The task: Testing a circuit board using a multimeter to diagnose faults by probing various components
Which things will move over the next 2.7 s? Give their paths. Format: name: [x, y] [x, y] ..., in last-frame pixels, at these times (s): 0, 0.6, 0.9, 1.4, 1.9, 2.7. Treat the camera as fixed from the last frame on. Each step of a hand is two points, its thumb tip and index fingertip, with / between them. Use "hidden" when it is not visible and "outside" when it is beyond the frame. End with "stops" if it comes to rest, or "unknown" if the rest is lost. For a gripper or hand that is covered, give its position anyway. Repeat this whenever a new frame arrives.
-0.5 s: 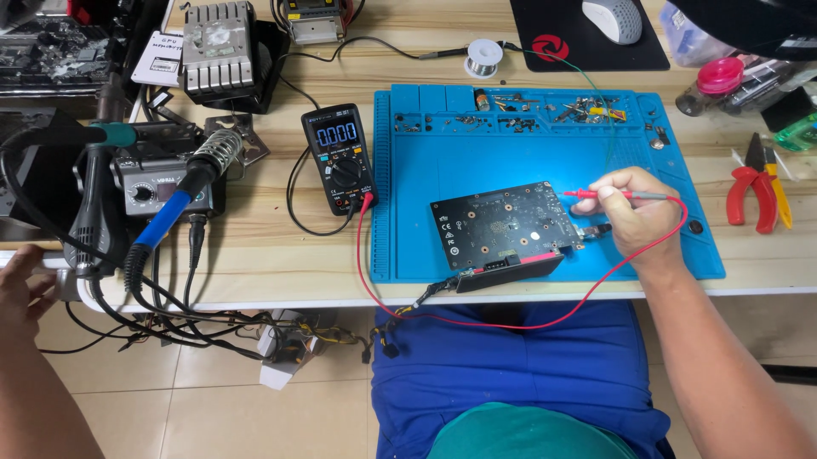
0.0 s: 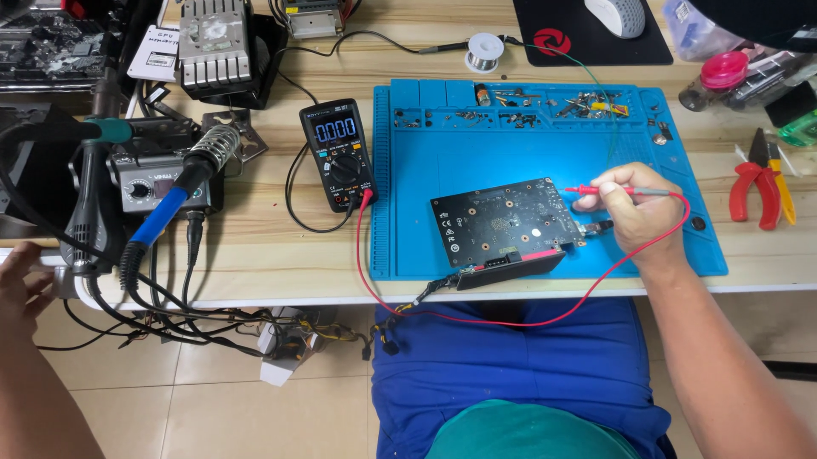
left hand: [36, 240]/[38, 241] [37, 239]/[38, 242] [37, 237]/[38, 242] [37, 239]/[36, 241] [39, 238]/[39, 242] [40, 239]/outside

